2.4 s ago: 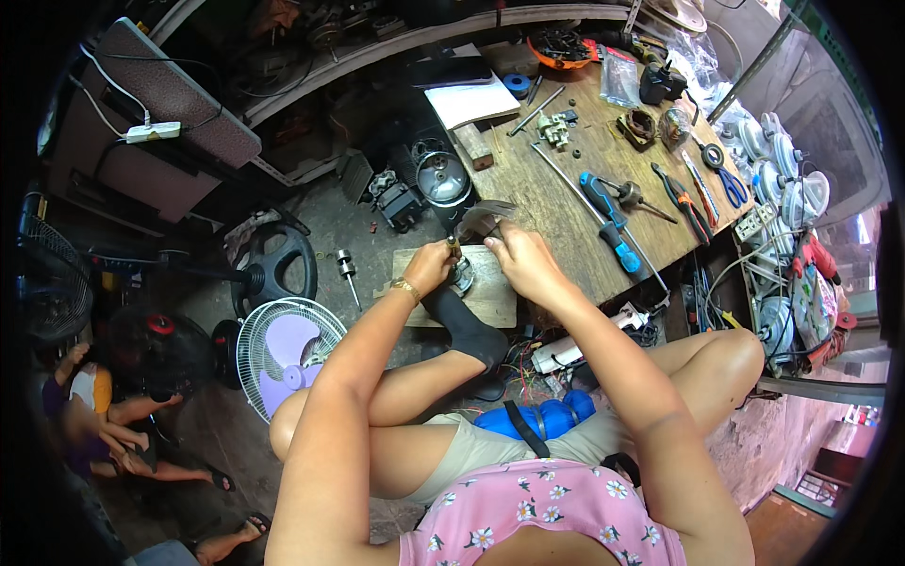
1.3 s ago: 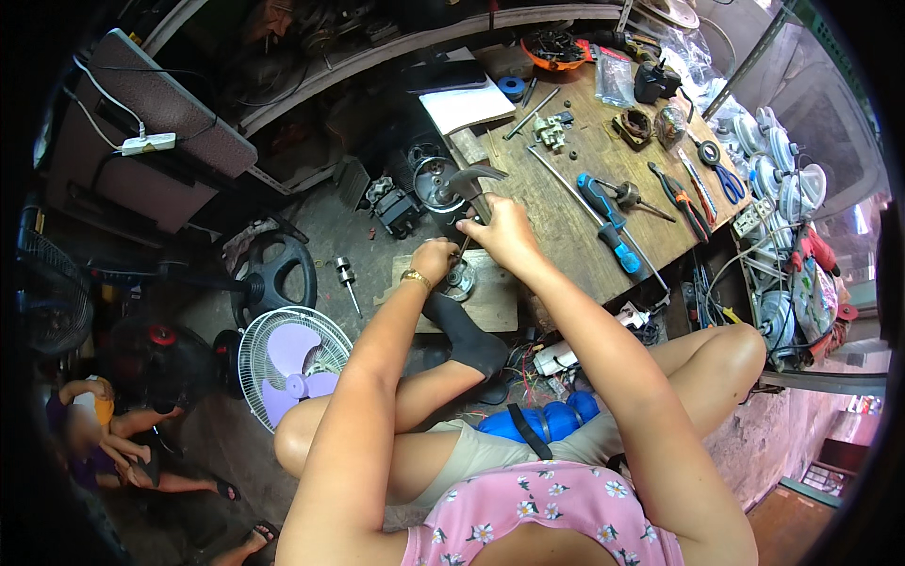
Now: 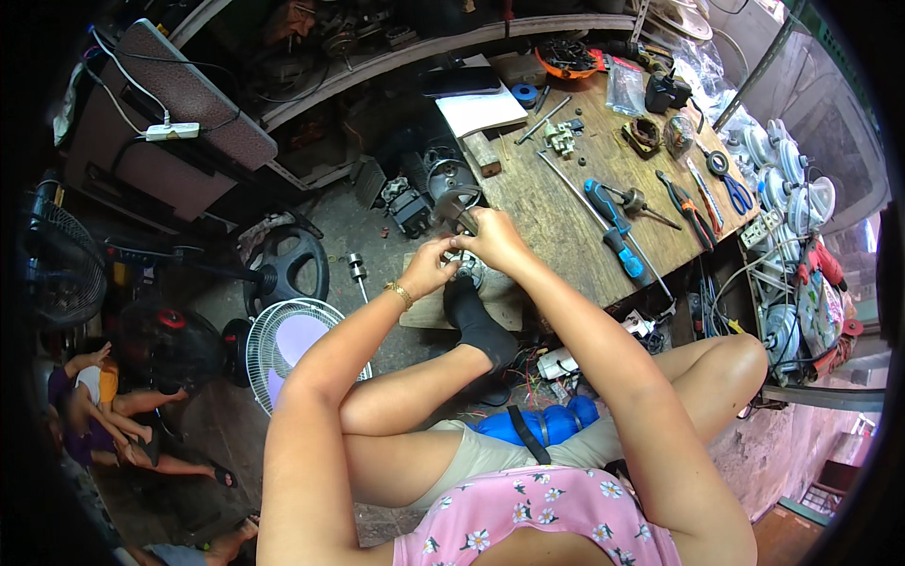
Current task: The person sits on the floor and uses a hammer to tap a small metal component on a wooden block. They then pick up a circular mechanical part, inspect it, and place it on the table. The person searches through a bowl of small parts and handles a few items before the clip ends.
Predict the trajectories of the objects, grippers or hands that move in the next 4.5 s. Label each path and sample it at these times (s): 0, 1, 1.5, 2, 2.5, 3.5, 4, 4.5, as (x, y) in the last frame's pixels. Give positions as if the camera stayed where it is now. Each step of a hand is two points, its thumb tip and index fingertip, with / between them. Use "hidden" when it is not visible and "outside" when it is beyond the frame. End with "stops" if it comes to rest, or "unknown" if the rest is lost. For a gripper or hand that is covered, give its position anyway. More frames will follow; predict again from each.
claw hammer: (460, 212) (474, 202) (415, 213) (435, 212) (445, 217) (442, 229) (444, 226) (483, 214)
left hand: (459, 261)/(462, 245) (447, 265)/(448, 262) (448, 266)/(448, 261) (450, 261)/(450, 257) (456, 258)/(455, 257) (446, 269)/(446, 266) (449, 270)/(449, 267) (458, 258)/(462, 255)
right hand: (455, 242)/(468, 227) (471, 228)/(482, 217) (429, 228)/(447, 226) (444, 223)/(458, 222) (452, 232)/(467, 233) (448, 246)/(464, 244) (450, 243)/(466, 244) (485, 229)/(497, 229)

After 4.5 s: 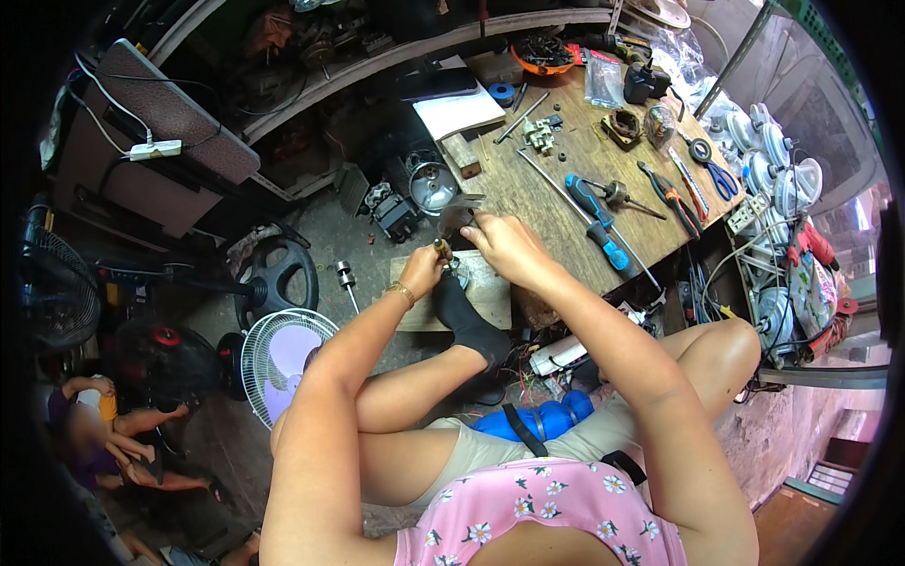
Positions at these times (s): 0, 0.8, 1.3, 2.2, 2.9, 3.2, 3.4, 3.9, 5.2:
claw hammer: (461, 216) (460, 200) (584, 200) (703, 185) (718, 200) stops
round metal motor end cap: (455, 272) (455, 272) (440, 277) (524, 279) (624, 294) (613, 297) (607, 304) (602, 307) (535, 259)
yellow-handled screwdriver: (443, 250) (430, 220) (530, 194) (689, 190) hidden hidden hidden hidden hidden
left hand: (443, 261)/(446, 258) (445, 228)/(447, 224) (423, 271)/(417, 248) (505, 274)/(516, 269) (615, 298)/(610, 263) (604, 295)/(605, 274) (599, 302)/(604, 280) (602, 304)/(598, 290) (519, 250)/(502, 226)
right hand: (465, 231)/(478, 230) (448, 235)/(462, 211) (577, 232)/(569, 209) (703, 192)/(714, 182) (642, 267)/(625, 254) (629, 266)/(612, 263) (619, 265)/(606, 272) (609, 269)/(600, 278) (718, 169)/(716, 166)

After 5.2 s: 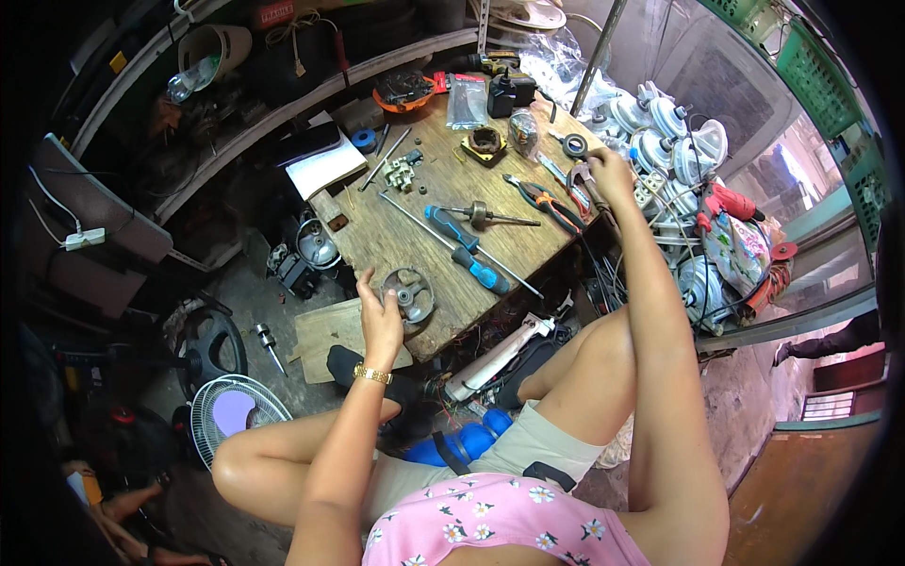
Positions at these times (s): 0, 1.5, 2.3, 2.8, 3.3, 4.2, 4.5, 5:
claw hammer: (585, 181) (585, 181) (585, 181) (591, 180) (593, 182) (385, 248) (361, 226) (405, 216)
yellow-handled screwdriver: hidden (358, 268) (371, 275) (375, 281) (374, 288) (390, 281) (384, 281) (404, 262)
left hand: (390, 290)/(371, 271) (379, 271)/(374, 259) (386, 277)/(384, 268) (390, 279)/(390, 273) (387, 284)/(387, 280) (396, 279)/(395, 275) (392, 281)/(392, 278) (415, 281)/(413, 270)
right hand: (589, 158)/(589, 155) (396, 277)/(390, 262) (556, 189)/(551, 182) (598, 184)/(605, 178) (595, 196)/(603, 188) (411, 265)/(410, 241) (381, 262)/(373, 232) (403, 264)/(413, 241)

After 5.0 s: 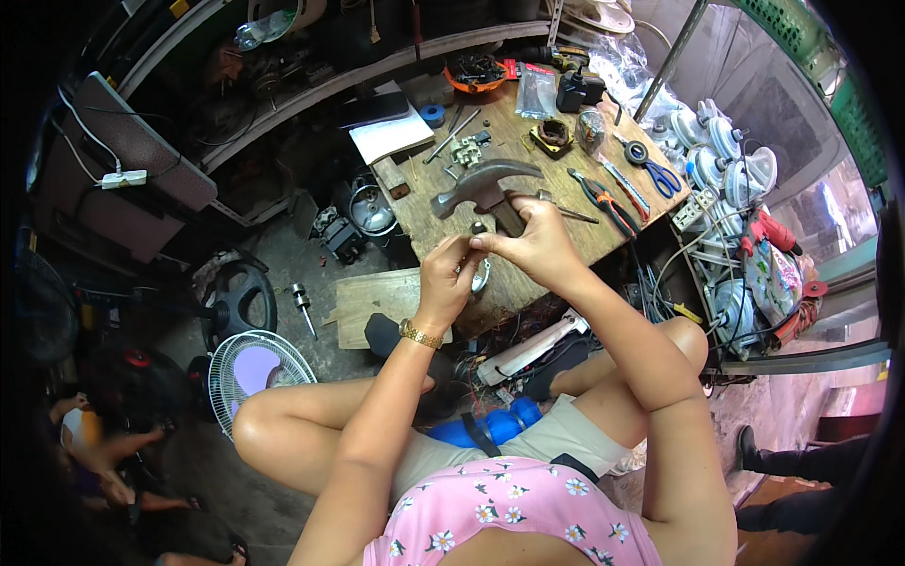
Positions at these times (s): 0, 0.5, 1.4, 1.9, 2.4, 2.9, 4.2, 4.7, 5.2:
claw hammer: (489, 191) (560, 187) (516, 204) (427, 238) (425, 249) (408, 260) (385, 250) (385, 252) (343, 278)
round metal motor end cap: (478, 273) (465, 275) (383, 266) (392, 295) (393, 302) (389, 305) (381, 303) stops
yellow-handled screwdriver: (477, 236) (517, 246) (504, 246) (459, 270) (461, 279) (435, 288) (365, 285) (370, 287) (377, 292)
left hand: (482, 258)/(481, 247) (457, 280)/(469, 262) (379, 273)/(378, 264) (382, 298)/(377, 282) (393, 296)/(386, 282) (392, 305)/(375, 289) (373, 289)/(373, 286) (377, 293)/(378, 288) (381, 292)/(380, 290)
right hand: (480, 237)/(491, 217) (538, 225)/(543, 213) (514, 237)/(522, 225) (461, 267)/(473, 248) (463, 276)/(474, 260) (437, 284)/(447, 265) (423, 255)/(432, 255) (422, 259)/(432, 260) (385, 283)/(393, 271)

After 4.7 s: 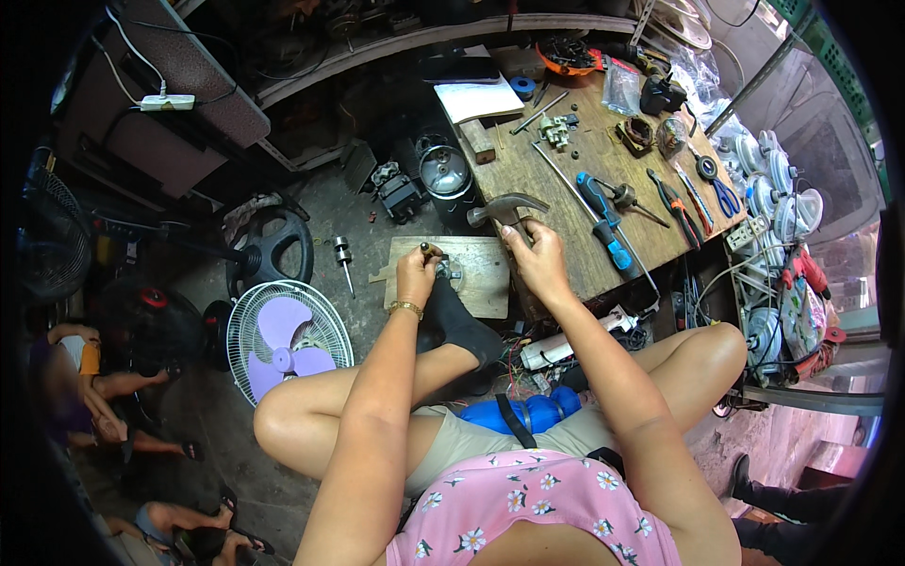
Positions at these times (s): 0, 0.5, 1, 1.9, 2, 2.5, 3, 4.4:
claw hammer: (509, 214) (446, 234) (430, 217) (444, 226) (429, 217) (438, 205) (476, 197) (462, 180)
round metal motor end cap: (447, 270) (447, 270) (447, 270) (447, 270) (447, 270) (447, 270) (423, 265) (442, 264)
yellow-handled screwdriver: (428, 250) (436, 257) (438, 249) (441, 249) (439, 243) (444, 245) (467, 236) (429, 246)
left hand: (435, 257)/(437, 253) (440, 258)/(438, 255) (440, 256)/(441, 253) (445, 252)/(448, 248) (440, 250)/(442, 246) (447, 255)/(449, 248) (412, 263)/(408, 242) (428, 248)/(428, 244)
right hand: (506, 230)/(512, 232) (461, 248)/(470, 237) (445, 227)/(452, 215) (452, 229)/(464, 224) (443, 228)/(456, 222) (440, 233)/(452, 219) (466, 231)/(485, 219) (461, 207)/(474, 197)

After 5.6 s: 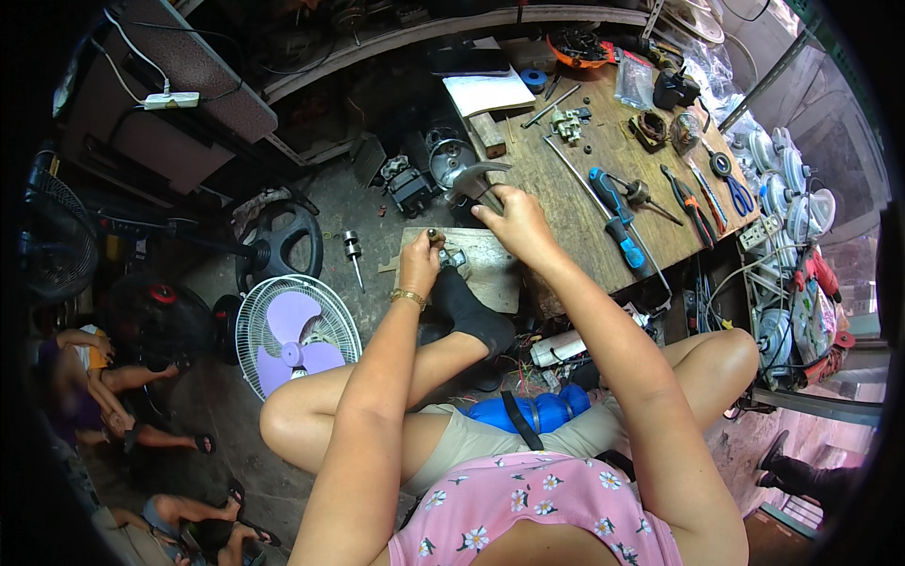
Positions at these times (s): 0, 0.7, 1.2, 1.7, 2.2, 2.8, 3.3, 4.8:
claw hammer: (479, 184) (405, 164) (439, 194) (446, 194) (484, 181) (462, 210) (459, 204) (468, 201)
yellow-handled screwdriver: (434, 238) (437, 240) (437, 234) (443, 222) (478, 208) (455, 235) stops
left hand: (435, 242)/(438, 238) (438, 247)/(440, 242) (441, 237)/(442, 233) (448, 228)/(446, 217) (431, 251)/(435, 239) (432, 260)/(430, 250) (449, 232)/(450, 223) (447, 242)/(453, 237)
right hand: (477, 210)/(486, 201) (422, 199)/(436, 193) (442, 220)/(454, 208) (448, 221)/(459, 205) (476, 218)/(489, 204) (452, 239)/(471, 231) (454, 229)/(469, 217) (472, 215)/(479, 212)

